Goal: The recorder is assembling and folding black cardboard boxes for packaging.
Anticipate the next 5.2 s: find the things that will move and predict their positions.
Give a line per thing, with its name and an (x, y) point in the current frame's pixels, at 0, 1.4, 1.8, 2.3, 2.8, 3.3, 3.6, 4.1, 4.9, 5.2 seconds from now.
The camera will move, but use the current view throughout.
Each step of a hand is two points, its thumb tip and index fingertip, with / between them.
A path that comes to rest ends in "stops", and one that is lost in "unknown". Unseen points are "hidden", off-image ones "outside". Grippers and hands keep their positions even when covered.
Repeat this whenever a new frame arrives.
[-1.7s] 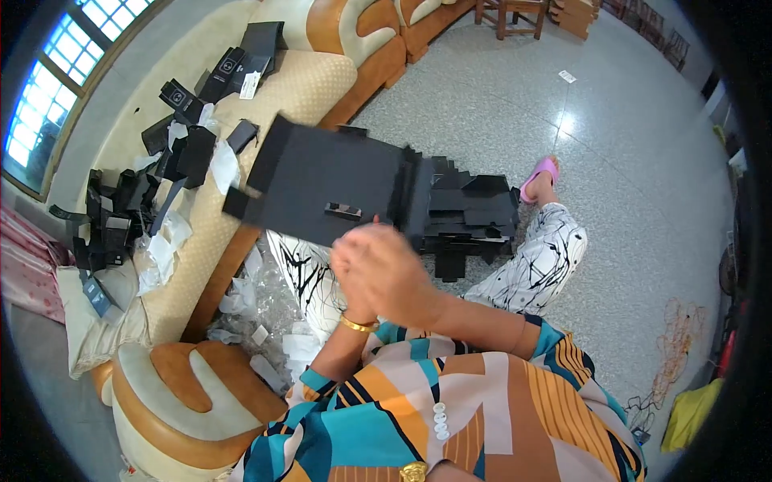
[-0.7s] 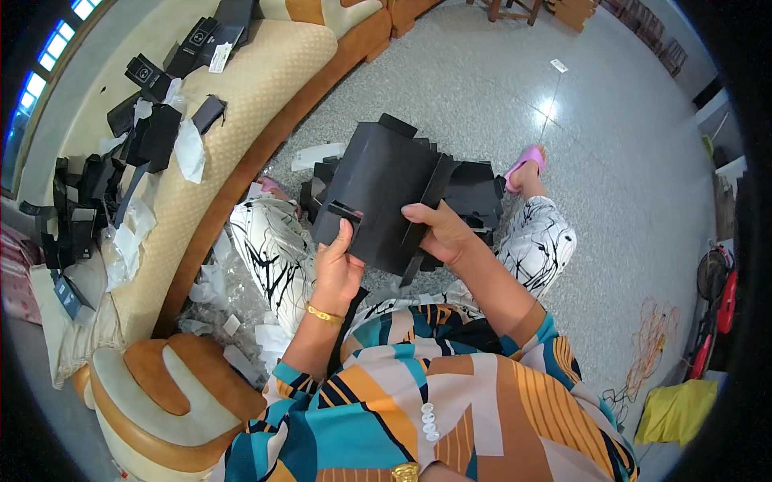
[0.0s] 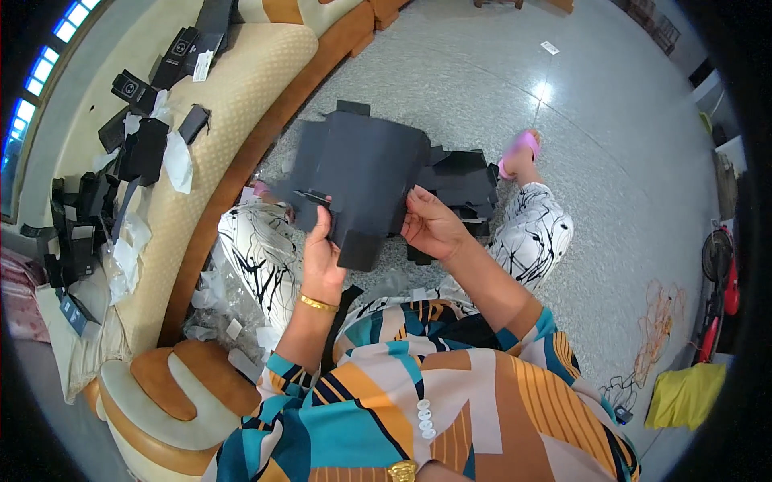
black cardboard box blank with two slots: (359, 181) (373, 147) (390, 135) (365, 155) (412, 199) (400, 182) (398, 186) (402, 189) stops
left hand: (320, 206)/(332, 196) (355, 176)/(362, 164) (332, 175)/(354, 170) (297, 197)/(318, 179) (346, 217)/(355, 217) (338, 201)/(340, 203) (330, 205)/(315, 206) (417, 208)/(410, 169) (415, 213)/(410, 177) (409, 204)/(409, 181)
right hand: (409, 192)/(401, 188) (424, 168)/(416, 161) (408, 163)/(414, 150) (440, 168)/(445, 155) (474, 203)/(476, 198) (450, 194)/(458, 193) (446, 201)/(453, 204) (439, 208)/(443, 213) (423, 182)/(438, 164) (422, 183)/(441, 164)

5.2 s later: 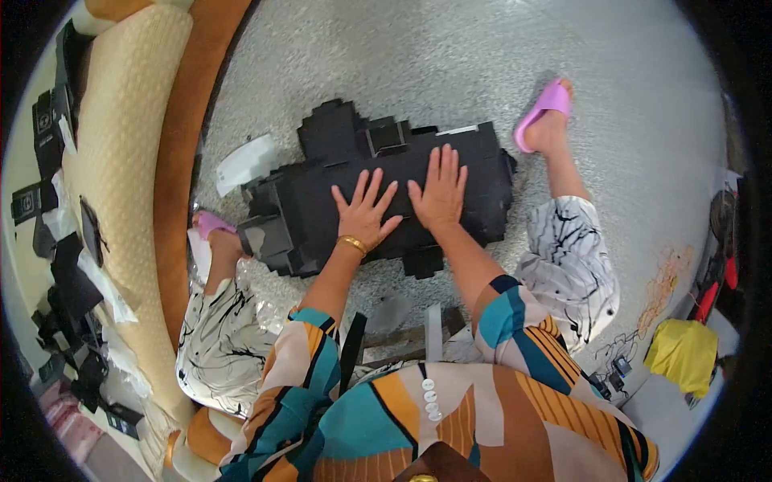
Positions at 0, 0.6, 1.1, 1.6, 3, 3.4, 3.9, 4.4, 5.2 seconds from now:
black cardboard box blank with two slots: (392, 196) (375, 202) (368, 199) (367, 202) (386, 194) stops
black cardboard box with long flap: (74, 277) (74, 277) (74, 277) (74, 277) (74, 277) (74, 277) (75, 267) (34, 327) (384, 456)
left hand: (398, 218)/(394, 184) (335, 196)/(306, 181) (322, 190)/(297, 172) (315, 195)/(292, 174) (320, 194)/(297, 173) (110, 239)/(101, 240) (91, 281)/(82, 287) (52, 358)/(53, 359) outside

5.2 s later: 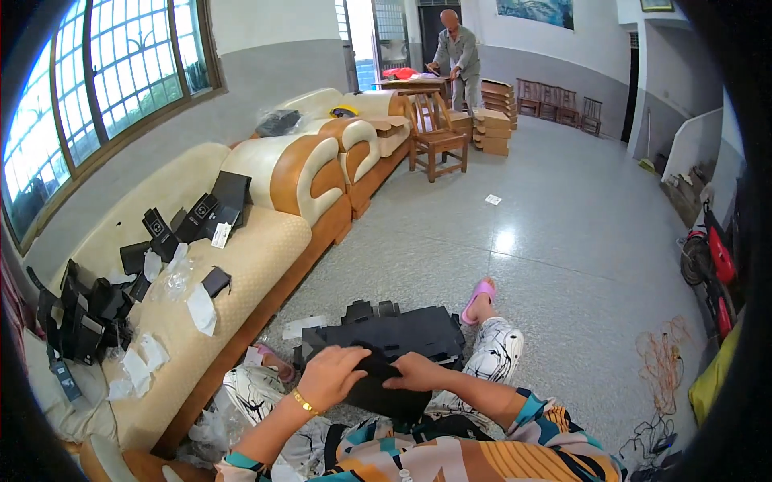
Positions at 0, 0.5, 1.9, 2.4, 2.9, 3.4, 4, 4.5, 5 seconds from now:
black cardboard box with long flap: (380, 386) (369, 340) (374, 355) (381, 357) (377, 354) (377, 361) (372, 353) (349, 360) (343, 339)
left hand: (362, 376)/(364, 357) (386, 396)/(335, 349) (334, 371)/(306, 348) (347, 386)/(316, 350) (339, 382)/(318, 348) (315, 381)/(318, 361) (282, 387)/(278, 373) (278, 376)/(274, 362) (283, 323)/(287, 301)
right hand: (385, 387)/(389, 376) (374, 348)/(375, 345) (386, 369)/(374, 359) (385, 353)/(380, 349) (383, 361)/(378, 358) (385, 367)/(380, 359) (459, 280)/(438, 272) (458, 289)/(446, 258) (363, 319)/(355, 308)

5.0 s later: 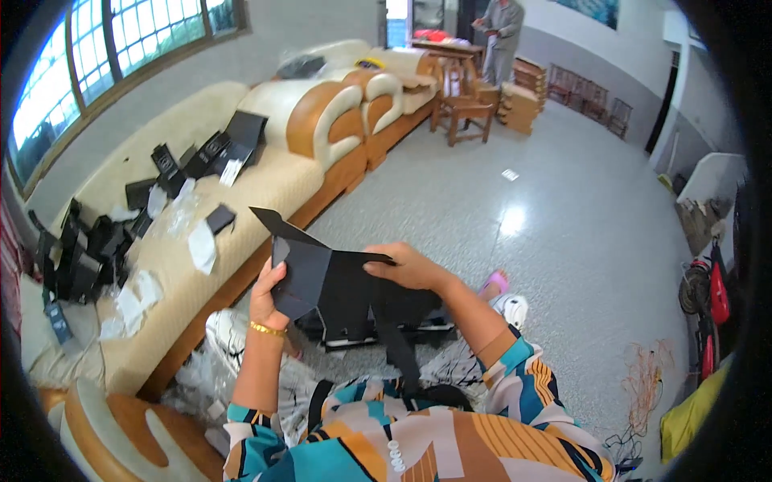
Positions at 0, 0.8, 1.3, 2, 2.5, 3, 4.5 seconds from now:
black cardboard box with long flap: (344, 289) (385, 244) (375, 257) (375, 276) (357, 285) (382, 278) (377, 270)
left hand: (283, 266)/(290, 243) (345, 297)/(343, 292) (330, 273)/(335, 266) (345, 283)/(342, 272) (308, 269)/(299, 255) (345, 287)/(351, 244) (289, 290)/(297, 290)
right hand: (368, 271)/(361, 258) (426, 206)/(425, 202) (436, 236)/(420, 230) (397, 280)/(389, 266) (398, 310)/(378, 287) (410, 303)/(393, 272) (440, 272)/(436, 266)

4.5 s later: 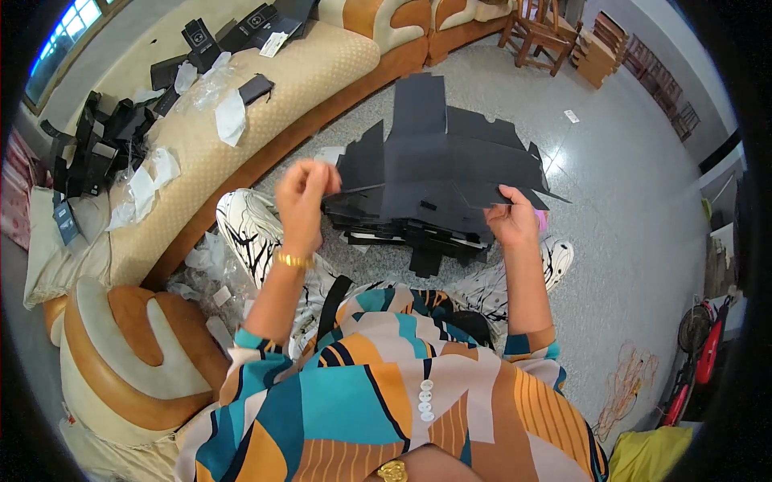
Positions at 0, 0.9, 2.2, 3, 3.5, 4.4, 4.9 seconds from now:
black cardboard box with long flap: (434, 163) (410, 206) (406, 152) (485, 133) (469, 159) (429, 159) (433, 133)
left hand: (327, 166)/(336, 169) (352, 217)/(362, 213) (367, 149)/(377, 155) (446, 158)/(444, 158) (435, 160)/(453, 160) (369, 144)/(371, 130) (430, 274)/(439, 197)
right hand: (500, 185)/(496, 178) (460, 235)/(457, 232) (497, 203)/(481, 197) (555, 88)/(552, 82) (505, 85)/(507, 76) (482, 117)/(480, 140) (480, 83)/(491, 104)

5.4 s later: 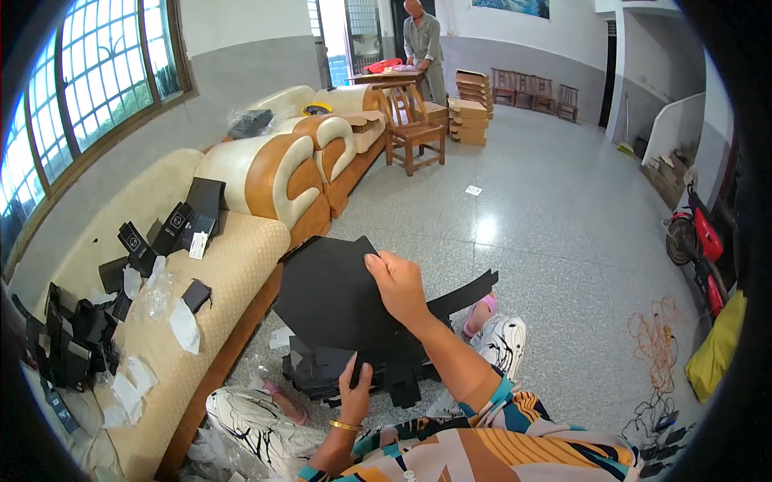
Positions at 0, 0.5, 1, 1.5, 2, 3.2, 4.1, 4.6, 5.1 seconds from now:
black cardboard box with long flap: (350, 307) (336, 327) (329, 340) (358, 331) (361, 355) (340, 306) (364, 353) (373, 349) (370, 355)
left hand: (368, 368)/(353, 353) (331, 370)/(334, 360) (277, 364)/(287, 351) (312, 364)/(328, 350) (337, 373)/(341, 364) (287, 322)/(284, 313) (362, 372)/(365, 371) (362, 367)/(342, 345) (371, 371)/(354, 347)
right hand: (370, 256)/(381, 273) (384, 257)/(383, 242) (394, 318)/(394, 302) (374, 328)/(389, 326) (373, 317)/(379, 328) (407, 298)/(398, 300) (443, 341)/(443, 340) (444, 342)/(455, 335) (416, 360)/(425, 338)

